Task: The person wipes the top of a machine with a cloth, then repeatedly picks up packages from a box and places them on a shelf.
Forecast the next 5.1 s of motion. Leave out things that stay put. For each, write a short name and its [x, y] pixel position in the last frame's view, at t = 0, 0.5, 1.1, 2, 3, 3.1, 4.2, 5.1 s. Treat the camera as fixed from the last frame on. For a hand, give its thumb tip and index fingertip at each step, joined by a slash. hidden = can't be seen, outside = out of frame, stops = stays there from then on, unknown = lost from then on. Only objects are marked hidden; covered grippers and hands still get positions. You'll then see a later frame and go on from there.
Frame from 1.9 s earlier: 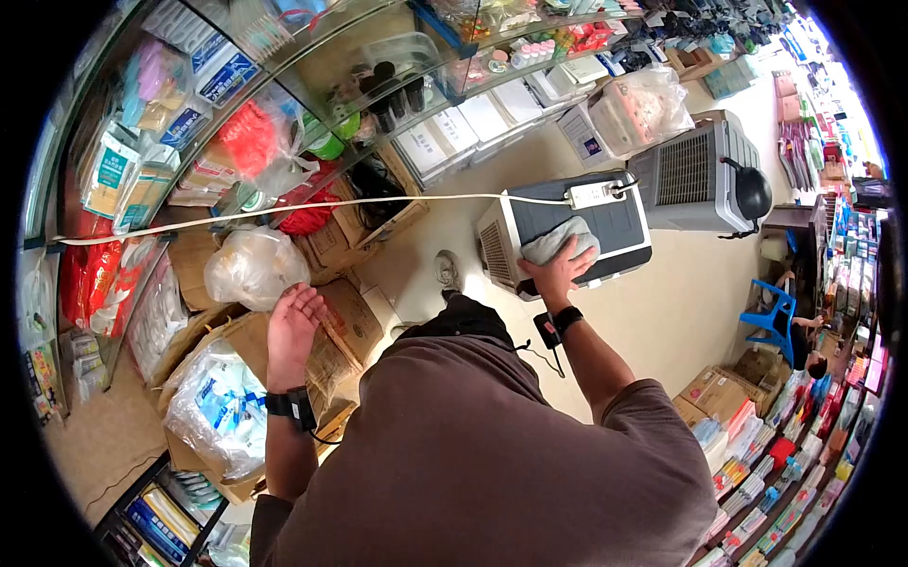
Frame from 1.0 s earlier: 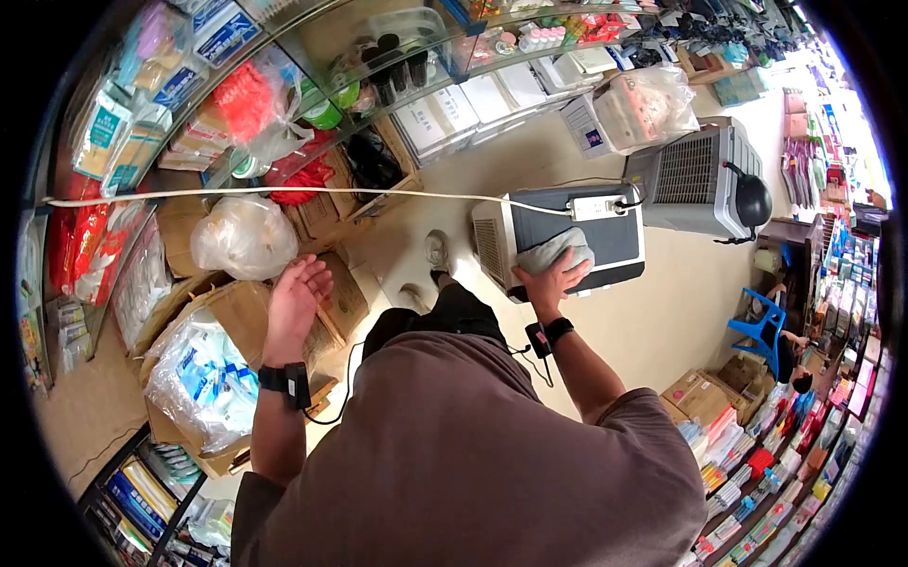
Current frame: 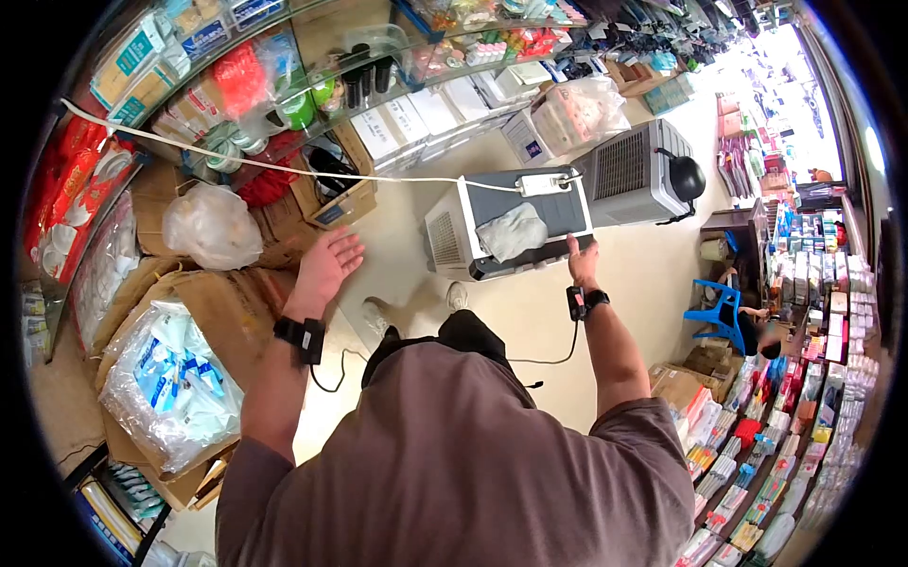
white air cooler with black top: [514, 223] [505, 225] [505, 227] [502, 197] [489, 167] [489, 165] stops
left hand: [329, 233]/[346, 229] [421, 217]/[424, 222] [466, 206]/[470, 213] [454, 154]/[451, 154] [440, 114]/[439, 116] [438, 115]/[437, 116] [356, 193]/[363, 191] [213, 424]/[213, 420]
right hand: [567, 236]/[593, 238] [591, 209]/[595, 213] [578, 187]/[569, 198] [576, 163]/[564, 175] [562, 139]/[552, 156] [562, 138]/[552, 155] [557, 175]/[566, 172] [412, 169]/[411, 174]

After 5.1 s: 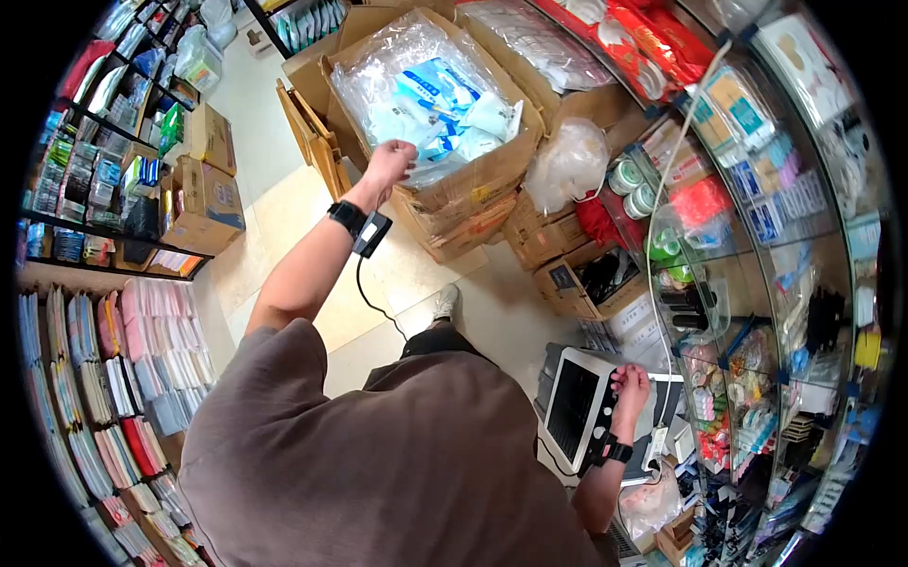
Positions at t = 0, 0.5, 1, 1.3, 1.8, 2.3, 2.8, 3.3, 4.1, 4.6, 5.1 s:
white tubes with blue caps: [438, 145] [438, 145] [438, 145] [458, 125] [453, 116] [443, 104] [544, 222] [580, 270] [661, 294] [708, 262] [694, 252]
left hand: [414, 150]/[415, 150] [413, 115]/[404, 102] [438, 123]/[449, 110] [442, 115]/[449, 109] [444, 109]/[446, 106] [442, 80]/[444, 87] [552, 171]/[566, 181] [608, 238]/[621, 250] [698, 279]/[695, 287] [620, 217]/[618, 225] [561, 223]/[560, 230]
right hand: [632, 367]/[627, 366] [600, 305]/[596, 305] [593, 306]/[590, 306] [592, 328]/[587, 329] [586, 334]/[582, 334] [586, 320]/[582, 319] [582, 223]/[561, 221] [598, 278]/[597, 279] [684, 320]/[681, 317] [716, 276]/[717, 283] [700, 262]/[703, 272]

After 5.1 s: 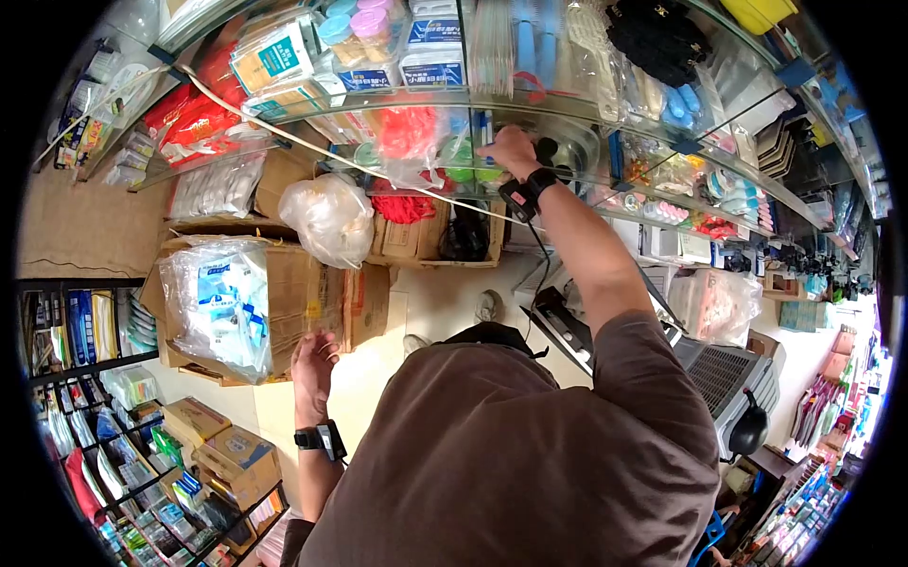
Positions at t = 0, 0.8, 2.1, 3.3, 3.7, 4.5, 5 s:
white tubes with blue caps: [485, 133] [484, 137] [485, 134] [494, 138] [520, 137] [492, 141] [483, 139]
left hand: [310, 335]/[320, 332] [318, 322]/[330, 319] [313, 339]/[323, 334] [324, 329]/[336, 325] [329, 324]/[340, 321] [320, 337]/[333, 334] [319, 338]/[330, 333]
right hand: [478, 153]/[498, 150] [487, 143]/[506, 156] [481, 125]/[492, 131] [505, 141]/[497, 129] [515, 143]/[529, 131] [485, 139]/[504, 139] [478, 143]/[500, 138]

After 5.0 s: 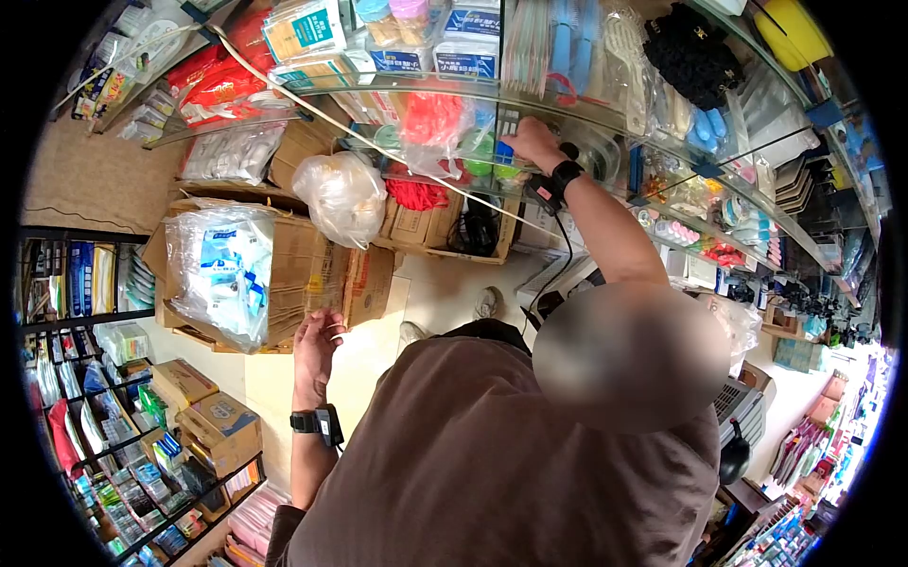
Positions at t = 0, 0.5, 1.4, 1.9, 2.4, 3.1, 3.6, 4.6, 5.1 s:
frosted pouch with pale blue contents: [214, 298] [214, 298] [214, 298] [216, 309] [209, 306] [219, 327] [276, 309] [490, 256] [538, 238]
left hand: [318, 314]/[329, 310] [314, 315]/[323, 312] [227, 305]/[223, 305] [239, 303]/[221, 297] [211, 310]/[213, 306] [204, 330]/[211, 323] [265, 303]/[279, 297] [469, 266]/[480, 254] [526, 253]/[530, 244]
right hand: [501, 139]/[524, 137] [512, 136]/[521, 140] [497, 241]/[496, 243] [470, 310]/[471, 311] [448, 315]/[449, 317] [339, 296]/[342, 296] [309, 349]/[291, 309] [527, 286]/[503, 270] [538, 274]/[562, 240]

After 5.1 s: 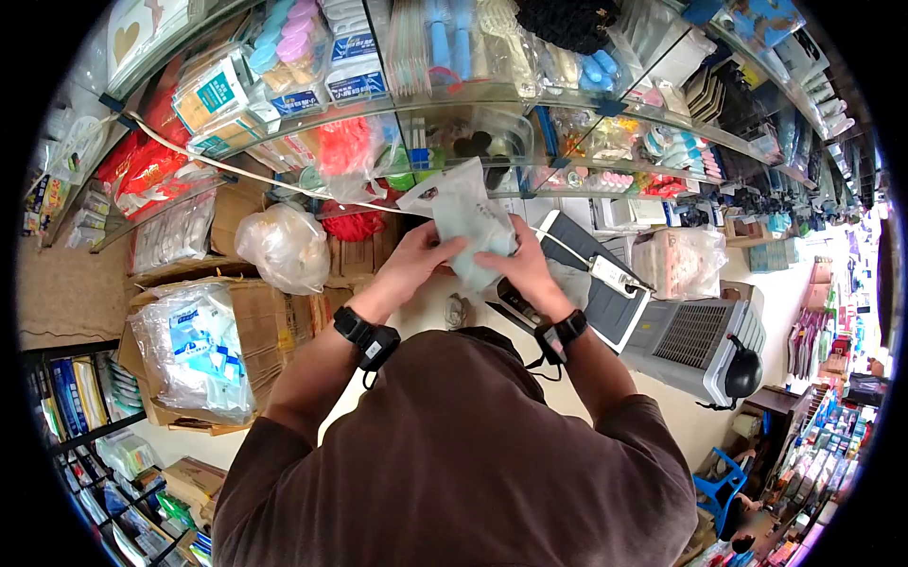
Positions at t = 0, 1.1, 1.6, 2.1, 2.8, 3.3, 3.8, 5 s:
frosted pouch with pale blue contents: [467, 223] [517, 122] [518, 114] [518, 116] [525, 114] stops
frosted pouch with pale blue contents: [220, 319] [220, 319] [220, 319] [220, 319] [220, 319] [220, 319] [217, 312] [274, 314]
left hand: [460, 240]/[463, 232] [329, 271]/[345, 265] [318, 289]/[330, 282] [306, 305]/[318, 297] [225, 347]/[229, 342] [213, 332]/[219, 340] [218, 327]/[225, 336] [274, 362]/[285, 353]
right hand: [478, 256]/[492, 218] [507, 135]/[514, 109] [505, 125]/[520, 115] [519, 119]/[529, 115] [470, 208]/[470, 202] [428, 269]/[428, 263] [427, 306]/[427, 300] [308, 284]/[303, 282]

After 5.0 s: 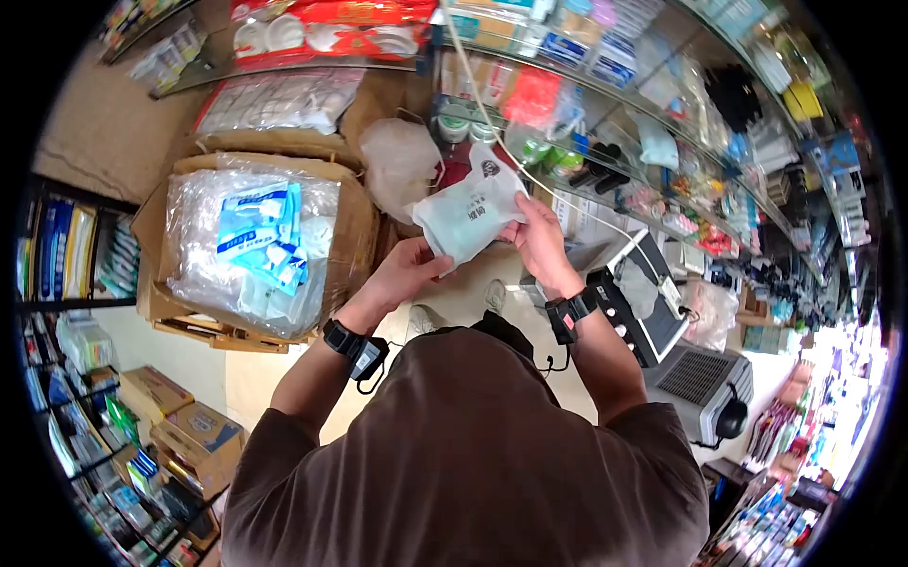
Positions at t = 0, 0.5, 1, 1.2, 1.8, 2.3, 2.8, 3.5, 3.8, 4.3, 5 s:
gray cleaning cloth: [636, 289] [636, 289] [636, 289] [636, 289] [636, 289] [636, 289] [629, 279] [600, 205] [594, 220] [553, 226] [632, 291]
frosted pouch with pale blue contents: [470, 210] [572, 224] [607, 234] [611, 212] [634, 195] [606, 187] [588, 177] [585, 220] [579, 235] [573, 200] [577, 213]
left hand: [451, 259]/[456, 256] [538, 210]/[533, 204] [612, 196]/[606, 198] [608, 177]/[603, 180] [614, 167]/[619, 171] [607, 179]/[595, 186] [576, 168]/[580, 175] [582, 205]/[578, 200] [574, 215]/[569, 221] [555, 188]/[567, 199] [552, 177]/[566, 189]
right hand: [522, 196]/[505, 193] [613, 211]/[598, 207] [631, 211]/[618, 214] [635, 213]/[636, 202] [626, 229]/[645, 194] [619, 215]/[622, 194] [634, 298]/[648, 279] [627, 236]/[640, 201] [614, 237]/[620, 210] [591, 271]/[592, 232] [641, 312]/[653, 290]

